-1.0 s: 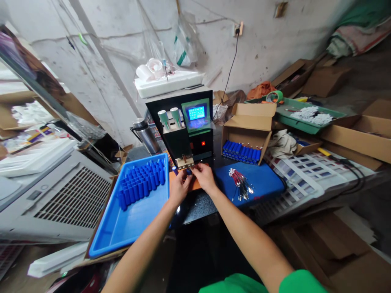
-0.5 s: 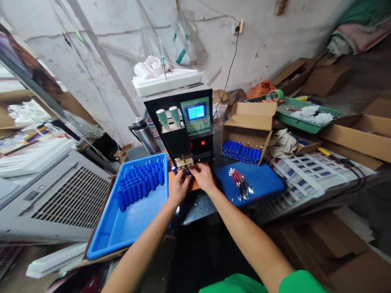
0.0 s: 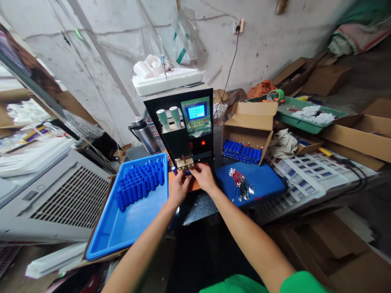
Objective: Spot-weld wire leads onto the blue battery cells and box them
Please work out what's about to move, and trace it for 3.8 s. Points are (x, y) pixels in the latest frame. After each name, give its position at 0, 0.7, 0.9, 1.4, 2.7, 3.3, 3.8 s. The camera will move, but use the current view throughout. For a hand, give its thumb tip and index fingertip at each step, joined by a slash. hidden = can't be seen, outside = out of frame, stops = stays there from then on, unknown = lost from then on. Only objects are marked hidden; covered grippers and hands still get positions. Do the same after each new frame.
blue battery cell: (187, 172) (187, 173) (189, 173) (191, 174) (194, 177) (189, 172) (188, 172)
left hand: (192, 175)/(192, 170) (192, 175)/(192, 171) (192, 175)/(191, 170) (191, 186)/(191, 186) (195, 180)/(194, 177) (193, 175)/(193, 170) (191, 175)/(192, 169)
right hand: (189, 168)/(190, 170) (193, 172)/(195, 176) (193, 172)/(196, 177) (195, 169)/(199, 176) (200, 169)/(202, 173) stops

